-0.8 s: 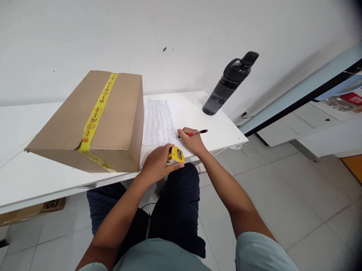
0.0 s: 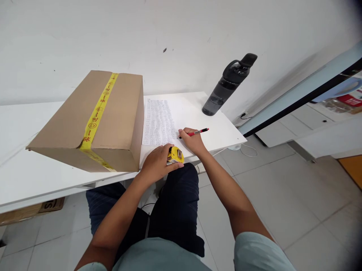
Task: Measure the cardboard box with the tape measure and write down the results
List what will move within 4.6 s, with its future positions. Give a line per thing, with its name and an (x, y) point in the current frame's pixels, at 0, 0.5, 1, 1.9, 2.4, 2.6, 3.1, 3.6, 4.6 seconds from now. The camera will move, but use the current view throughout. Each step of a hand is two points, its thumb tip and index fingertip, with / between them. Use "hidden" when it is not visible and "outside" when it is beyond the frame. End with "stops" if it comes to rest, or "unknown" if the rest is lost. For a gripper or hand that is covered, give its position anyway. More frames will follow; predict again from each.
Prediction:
cardboard box with yellow tape: (95, 121) (95, 121) (95, 121) (95, 121) (95, 121) (95, 121) (95, 121) (99, 135) (126, 138)
yellow tape measure: (176, 155) (176, 162) (131, 209) (166, 137) (151, 137) (169, 143) (166, 162) (175, 139) (185, 150)
red and black pen: (194, 133) (182, 135) (160, 125) stops
left hand: (182, 164)/(175, 146) (184, 174)/(181, 151) (137, 220)/(124, 197) outside (32, 162)/(29, 149) outside (144, 186)/(138, 185) (86, 177)/(82, 154) (60, 167)/(52, 142)
right hand: (179, 130)/(181, 139) (180, 129)/(179, 124) (132, 230)/(134, 186) (157, 149)/(177, 113) (143, 152)/(158, 117) (165, 151)/(180, 117) (159, 174)/(165, 145) (172, 142)/(179, 135) (164, 165)/(201, 137)

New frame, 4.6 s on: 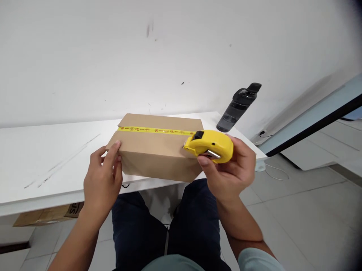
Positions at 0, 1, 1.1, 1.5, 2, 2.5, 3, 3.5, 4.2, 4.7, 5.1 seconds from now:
cardboard box with yellow tape: (157, 145) (156, 141) (156, 141) (156, 141) (156, 141) (156, 140) (140, 163) (127, 140) stops
yellow tape measure: (210, 146) (239, 127) (228, 128) (222, 129) (215, 182) (189, 177) (156, 215) (176, 213) (220, 137) (194, 139) (200, 139)
left hand: (120, 159)/(118, 142) (78, 148)/(73, 143) (81, 147)/(76, 143) (115, 156)/(112, 142) unknown
right hand: (196, 155)/(221, 137) (236, 135)/(243, 117) (229, 133)/(235, 116) (221, 135)/(226, 117) (217, 188)/(222, 160) (195, 181)/(194, 154) (167, 229)/(156, 197) (190, 220)/(176, 190) (219, 146)/(224, 133) (196, 143)/(195, 129) (204, 144)/(206, 131)

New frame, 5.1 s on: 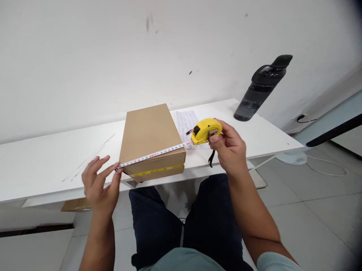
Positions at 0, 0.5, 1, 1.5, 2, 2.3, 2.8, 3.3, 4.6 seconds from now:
yellow tape measure: (206, 131) (205, 200) (214, 186) (201, 162) stops
red and black pen: (189, 132) (189, 132) (189, 132) (222, 132) (218, 129) (220, 129) (221, 129) (222, 130) (225, 132)
left hand: (120, 172)/(117, 165) (211, 224)/(199, 187) (224, 201)/(214, 169) (208, 170)/(199, 149) stops
right hand: (212, 137)/(214, 122) (216, 198)/(202, 184) (203, 126)/(199, 121) (210, 127)/(209, 132) (205, 134)/(208, 142) (205, 134)/(209, 142) (206, 134)/(210, 141) (207, 134)/(210, 141) (210, 130)/(213, 139)

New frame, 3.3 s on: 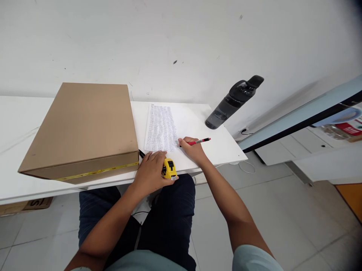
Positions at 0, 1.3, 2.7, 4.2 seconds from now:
yellow tape measure: (169, 169) (168, 170) (163, 183) (186, 180)
red and black pen: (195, 142) (197, 142) (159, 167) (159, 167)
left hand: (175, 179)/(169, 155) (175, 179)/(169, 157) outside (169, 219)/(157, 190)
right hand: (178, 140)/(180, 148) (182, 137)/(183, 146) (163, 192)/(163, 165) (194, 182)/(186, 171)

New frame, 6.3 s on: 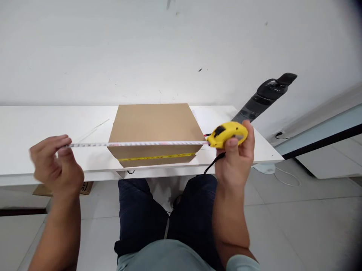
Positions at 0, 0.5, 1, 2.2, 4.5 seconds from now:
yellow tape measure: (227, 135) (219, 128) (230, 137) (210, 183) (212, 107)
left hand: (68, 155)/(71, 149) (113, 158)/(109, 135) (73, 158)/(62, 138) (223, 193)/(220, 169) unknown
right hand: (227, 139)/(237, 124) (217, 132)/(223, 119) (238, 139)/(239, 127) (235, 169)/(212, 154) (206, 115)/(211, 98)

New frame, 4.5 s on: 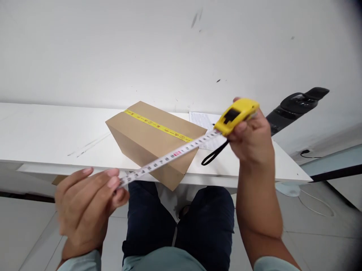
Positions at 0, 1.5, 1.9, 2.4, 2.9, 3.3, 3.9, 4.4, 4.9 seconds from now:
yellow tape measure: (236, 116) (261, 199) (231, 188) (215, 159) (194, 159) stops
red and black pen: (242, 124) (242, 124) (242, 124) (225, 123) (231, 125) (241, 147) (231, 151) stops
right hand: (230, 123)/(235, 106) (265, 210)/(258, 179) (244, 188)/(224, 181) (230, 127)/(226, 127) (230, 134)/(228, 135) (226, 142)/(217, 152) (209, 151)/(215, 159) stops

